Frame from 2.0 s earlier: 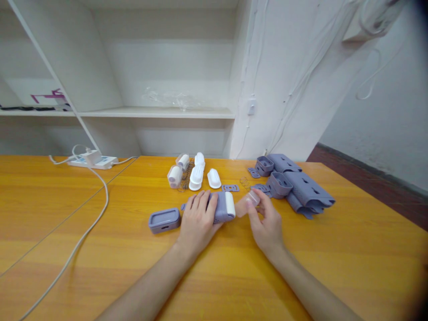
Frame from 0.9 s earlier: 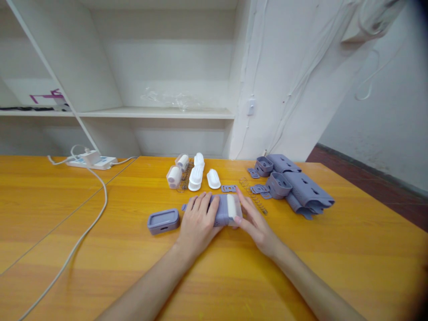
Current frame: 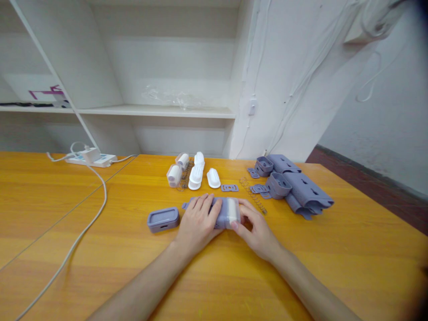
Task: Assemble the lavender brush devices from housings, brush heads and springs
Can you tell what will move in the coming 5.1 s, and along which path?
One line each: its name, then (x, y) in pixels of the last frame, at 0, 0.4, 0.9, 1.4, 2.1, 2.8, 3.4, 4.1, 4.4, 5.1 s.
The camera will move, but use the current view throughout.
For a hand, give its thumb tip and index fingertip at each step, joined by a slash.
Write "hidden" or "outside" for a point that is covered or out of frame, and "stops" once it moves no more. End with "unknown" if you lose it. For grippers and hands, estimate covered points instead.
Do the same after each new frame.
lavender brush housing: (213, 212) (212, 214) (215, 210) (220, 204) (219, 205) (222, 207) (222, 209) (223, 209) (224, 210) (224, 214)
translucent roller cap: (234, 212) (234, 215) (236, 210) (243, 204) (241, 206) (244, 209) (245, 211) hidden hidden hidden
left hand: (223, 224)/(221, 201) (222, 228)/(222, 205) (218, 219)/(222, 199) (213, 216)/(216, 197) (218, 215)/(215, 196) (225, 221)/(219, 199) (232, 224)/(221, 202) (227, 216)/(222, 203) (228, 217)/(222, 202) (233, 223)/(228, 203)
right hand: (232, 222)/(237, 225) (225, 232)/(226, 209) (227, 223)/(239, 210) (233, 214)/(240, 191) (231, 214)/(237, 192) (231, 215)/(237, 194) (234, 212)/(237, 195) (235, 212)/(236, 193) (240, 208)/(239, 193) (212, 179)/(215, 172)

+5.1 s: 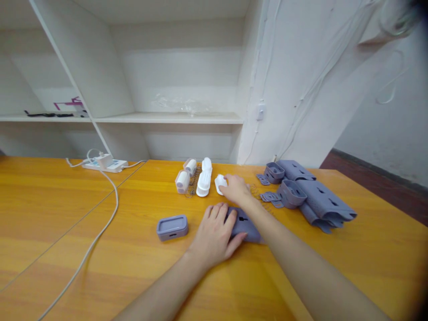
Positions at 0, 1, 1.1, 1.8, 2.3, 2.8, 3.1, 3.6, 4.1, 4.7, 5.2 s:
lavender brush housing: (235, 225) (232, 224) (232, 226) (234, 227) (233, 225) (233, 222) (233, 222) (235, 221) (235, 221) (238, 226) (235, 234)
translucent roller cap: hidden hidden hidden hidden hidden (260, 223) (261, 225) (261, 226) (261, 226) (249, 243) (237, 259)
white oval brush head: (221, 185) (236, 207) (236, 216) (237, 214) (236, 213) (234, 208) (234, 209) (234, 208) (234, 209) (237, 213) (235, 220)
left hand: (245, 235)/(239, 213) (245, 237)/(224, 198) (246, 239)/(225, 198) (245, 237)/(232, 202) (243, 235)/(222, 195) (237, 229)/(220, 202) (238, 232)/(221, 202) (235, 229)/(221, 200) (234, 229)/(221, 199) (236, 226)/(225, 198) (246, 245)/(232, 200)
right hand: (221, 186)/(224, 179) (242, 216)/(235, 199) (246, 224)/(235, 209) (248, 221)/(242, 205) (244, 224)/(247, 204) (241, 227)/(248, 202) (242, 227)/(247, 204) (241, 227)/(246, 208) (241, 229)/(251, 216) (246, 226)/(246, 205) (243, 239)/(243, 206)

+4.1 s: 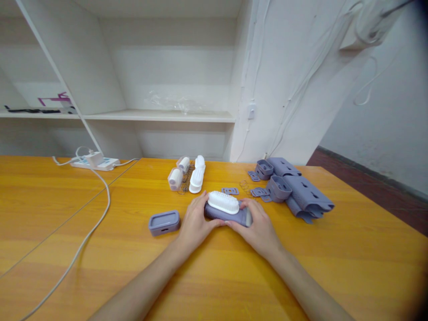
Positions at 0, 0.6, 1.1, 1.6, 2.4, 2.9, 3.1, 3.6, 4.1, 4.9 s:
lavender brush housing: (225, 214) (227, 219) (223, 226) (221, 227) (221, 226) (222, 218) (223, 212) (213, 209) (194, 210) (188, 209)
translucent roller cap: (248, 218) (236, 233) (225, 248) (224, 246) (226, 241) (239, 227) (238, 220) (235, 206) (219, 204) (213, 202)
white oval brush head: (223, 202) (226, 205) (223, 211) (219, 210) (219, 208) (222, 203) (225, 199) (217, 198) (192, 199) (187, 198)
long metal coil spring: hidden (260, 208) (260, 208) (260, 208) (260, 208) (260, 208) hidden hidden hidden (240, 202)
left hand: (224, 222)/(212, 194) (225, 219)/(215, 193) (233, 235)/(222, 194) (231, 226)/(217, 193) (226, 216)/(214, 193) (226, 213)/(213, 194) (228, 217)/(215, 196) (227, 219)/(220, 196) (221, 221)/(226, 209) (218, 216)/(220, 207)
right hand: (230, 221)/(239, 209) (234, 218)/(235, 199) (231, 230)/(232, 200) (222, 258)/(230, 200) (223, 250)/(228, 201) (237, 231)/(232, 199) (246, 221)/(237, 196) (245, 222)/(239, 195) (243, 213)/(240, 198) (252, 213)/(242, 201)

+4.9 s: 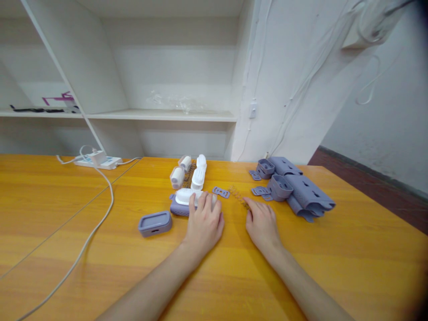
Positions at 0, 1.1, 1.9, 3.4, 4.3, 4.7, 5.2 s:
long metal coil spring: (241, 200) (249, 199) (251, 197) (258, 205) (250, 208) stops
small lavender slotted plate: (221, 193) (215, 189) (222, 208) (235, 213) (232, 216) stops
left hand: (220, 214)/(221, 205) (237, 219)/(228, 204) (240, 229)/(233, 224) (229, 221)/(233, 213) (228, 216)/(230, 205) (229, 214)/(233, 210) (235, 215)/(233, 213)
right hand: (253, 212)/(243, 199) (256, 209)/(250, 199) (258, 212)/(249, 200) (249, 203)/(260, 195) (240, 210)/(241, 207) (238, 212)/(241, 206) (238, 213)/(241, 204)

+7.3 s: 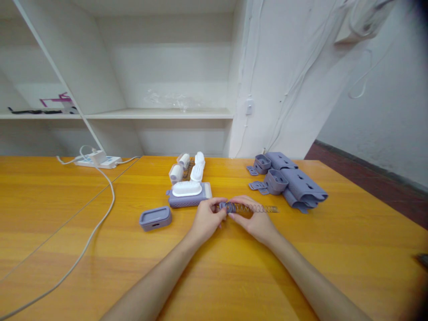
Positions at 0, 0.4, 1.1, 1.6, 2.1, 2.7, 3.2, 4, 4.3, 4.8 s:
long metal coil spring: (253, 209) (254, 209) (254, 203) (254, 208) (254, 207) (256, 206) (254, 205) (253, 206) (247, 198) (244, 200)
left hand: (229, 208)/(228, 200) (228, 204)/(228, 201) (231, 210)/(227, 193) (228, 205)/(224, 192) (229, 209)/(225, 193) (230, 209)/(227, 193) (230, 208)/(226, 194) (230, 211)/(228, 196) (230, 212)/(228, 196) (228, 215)/(229, 199)

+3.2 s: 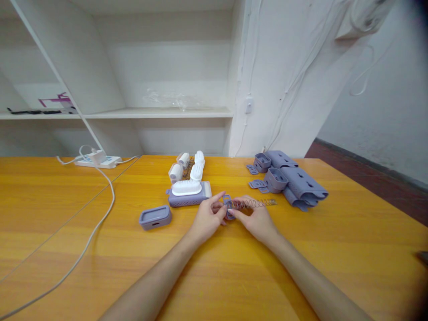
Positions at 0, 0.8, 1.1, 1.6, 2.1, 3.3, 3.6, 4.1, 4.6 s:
long metal coil spring: (253, 203) (253, 204) (247, 197) (243, 199) (247, 201) (247, 196) (247, 205) (251, 199) (247, 196)
left hand: (230, 207)/(226, 192) (230, 210)/(228, 194) (230, 210)/(228, 195) (228, 214)/(228, 198) (225, 215)/(228, 200) (231, 208)/(228, 194) (230, 207)/(227, 194) (236, 220)/(230, 192) (234, 219)/(230, 196)

